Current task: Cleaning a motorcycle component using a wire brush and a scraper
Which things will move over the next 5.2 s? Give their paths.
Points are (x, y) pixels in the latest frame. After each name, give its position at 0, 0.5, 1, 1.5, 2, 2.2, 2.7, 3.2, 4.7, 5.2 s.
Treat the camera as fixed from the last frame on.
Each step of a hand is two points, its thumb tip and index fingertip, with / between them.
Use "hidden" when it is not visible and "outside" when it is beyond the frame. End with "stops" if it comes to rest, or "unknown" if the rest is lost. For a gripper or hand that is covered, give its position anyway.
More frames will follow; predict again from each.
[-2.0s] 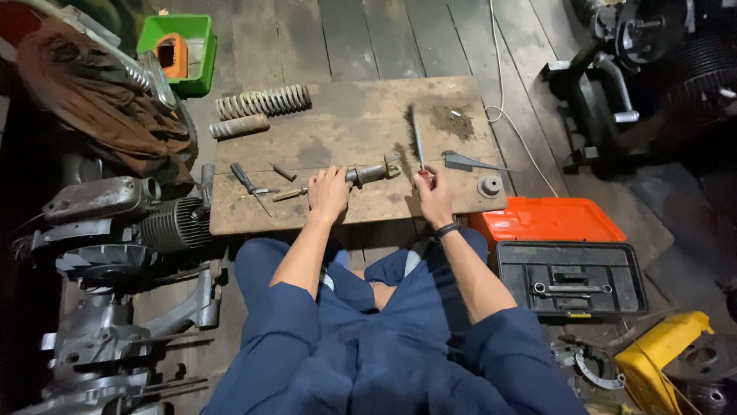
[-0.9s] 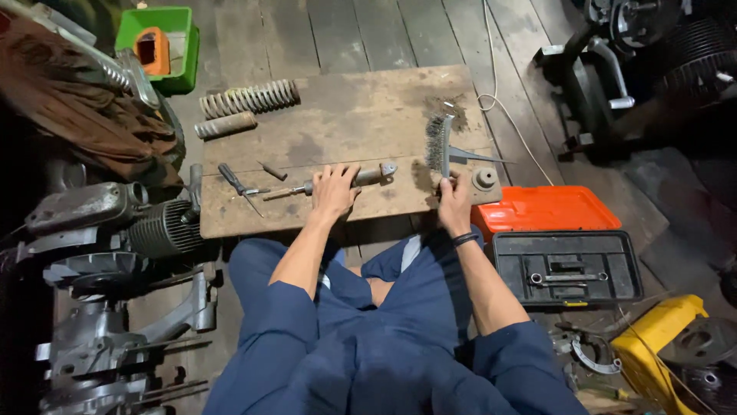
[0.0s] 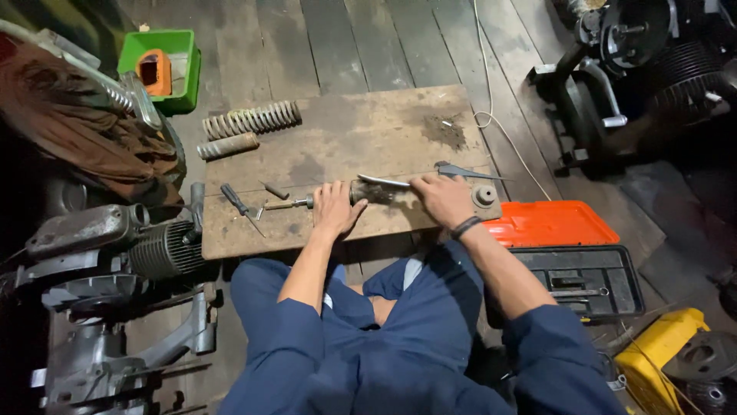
wire brush with red handle: (398, 184) (399, 183) (426, 173) (437, 179) (411, 185) (434, 169) (432, 177) (402, 185) (438, 180) (426, 180)
right hand: (420, 190)/(412, 185) (418, 186)/(421, 184) (444, 181)/(442, 171) (454, 183)/(451, 176) (423, 188)/(425, 184) (448, 179)/(451, 170) (451, 188)/(446, 176) (418, 194)/(414, 183) (453, 187)/(450, 179) (446, 185)/(440, 181)

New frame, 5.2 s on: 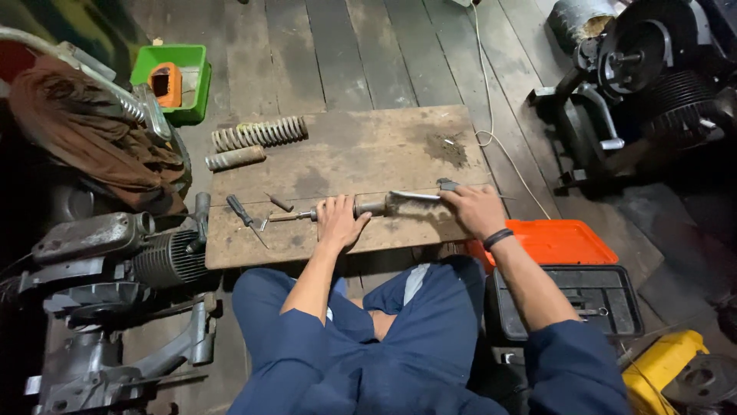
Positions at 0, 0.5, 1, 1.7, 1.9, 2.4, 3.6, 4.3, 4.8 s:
wire brush with red handle: (430, 197) (410, 205) (420, 188) (407, 197) (448, 193) (410, 199) (397, 198) (394, 200) (400, 194)
right hand: (449, 202)/(443, 198) (425, 214)/(423, 203) (433, 198)/(431, 188) (423, 201)/(421, 196) (471, 197)/(462, 192) (422, 205)/(424, 195) (416, 198)/(412, 194) (415, 198)/(409, 193) (420, 204)/(412, 192)

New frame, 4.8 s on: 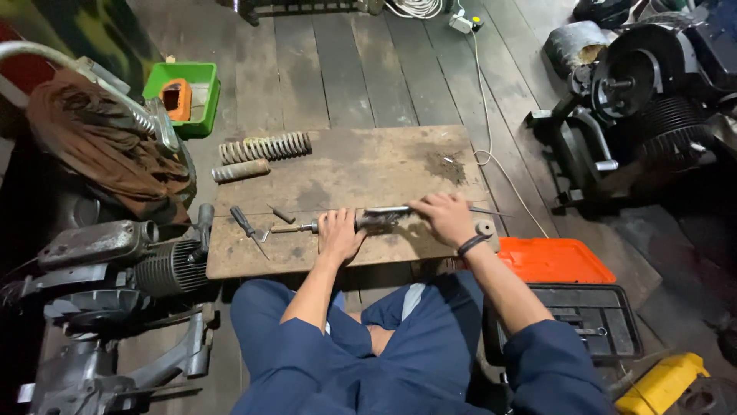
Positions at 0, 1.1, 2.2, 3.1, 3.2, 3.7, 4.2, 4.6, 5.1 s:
wire brush with red handle: (401, 209) (420, 201) (426, 198) (388, 209) (393, 211) (421, 204) (418, 211) (411, 207) (449, 211)
right hand: (419, 218)/(412, 207) (433, 208)/(436, 200) (441, 206)/(439, 196) (401, 214)/(402, 206) (408, 220)/(408, 210) (429, 210)/(433, 203) (433, 216)/(433, 208) (421, 211)/(424, 207) (463, 217)/(461, 213)

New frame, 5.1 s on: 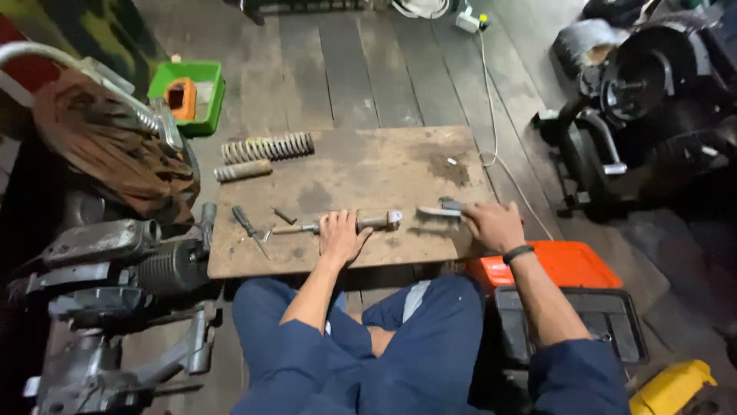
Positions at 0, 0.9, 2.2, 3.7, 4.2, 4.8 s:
wire brush with red handle: (453, 213) (431, 199) (442, 206) (428, 210) (396, 211) (432, 200)
right hand: (467, 220)/(465, 215) (444, 205)/(444, 199) (461, 207)/(455, 199) (443, 213)/(442, 205) (407, 213)/(412, 209) (441, 204)/(447, 198)

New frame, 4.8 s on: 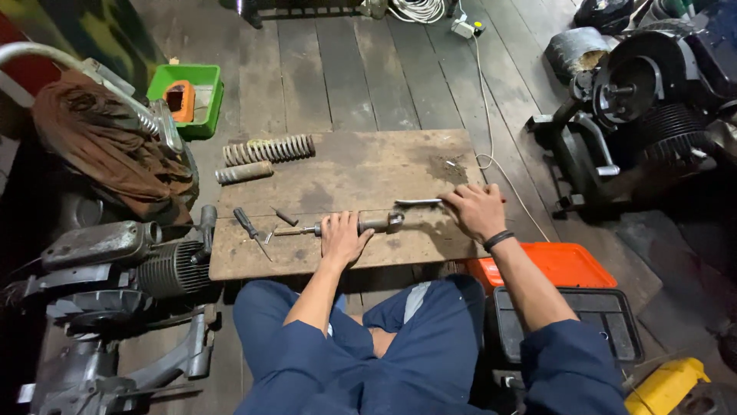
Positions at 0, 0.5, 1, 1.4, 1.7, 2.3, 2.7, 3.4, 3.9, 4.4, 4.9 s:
wire brush with red handle: (433, 202) (432, 209) (394, 214) (411, 201) (420, 211) (399, 208) (428, 196) (443, 197) (443, 205) (397, 211) (414, 203)
right hand: (442, 206)/(448, 200) (444, 211)/(442, 205) (408, 216)/(411, 209) (422, 204)/(424, 199) (431, 213)/(432, 209) (409, 212)/(414, 208) (434, 202)/(436, 198) (466, 203)/(454, 196) (461, 207)/(455, 202) (407, 216)/(414, 211) (422, 205)/(428, 201)

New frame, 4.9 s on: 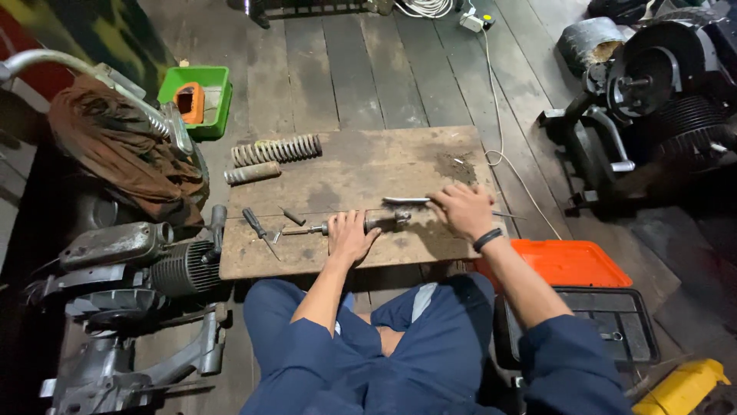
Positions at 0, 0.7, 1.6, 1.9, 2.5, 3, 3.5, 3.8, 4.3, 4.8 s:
wire brush with red handle: (420, 201) (413, 205) (427, 212) (422, 205) (428, 203) (450, 201) (420, 210) (425, 197) (448, 202) (445, 205)
right hand: (428, 203)/(434, 198) (421, 209)/(424, 202) (438, 219)/(440, 209) (430, 208)/(434, 202) (436, 207)/(441, 201) (458, 205)/(462, 198) (430, 215)/(433, 207) (433, 202)/(436, 196) (460, 207)/(462, 198) (459, 207)/(459, 199)

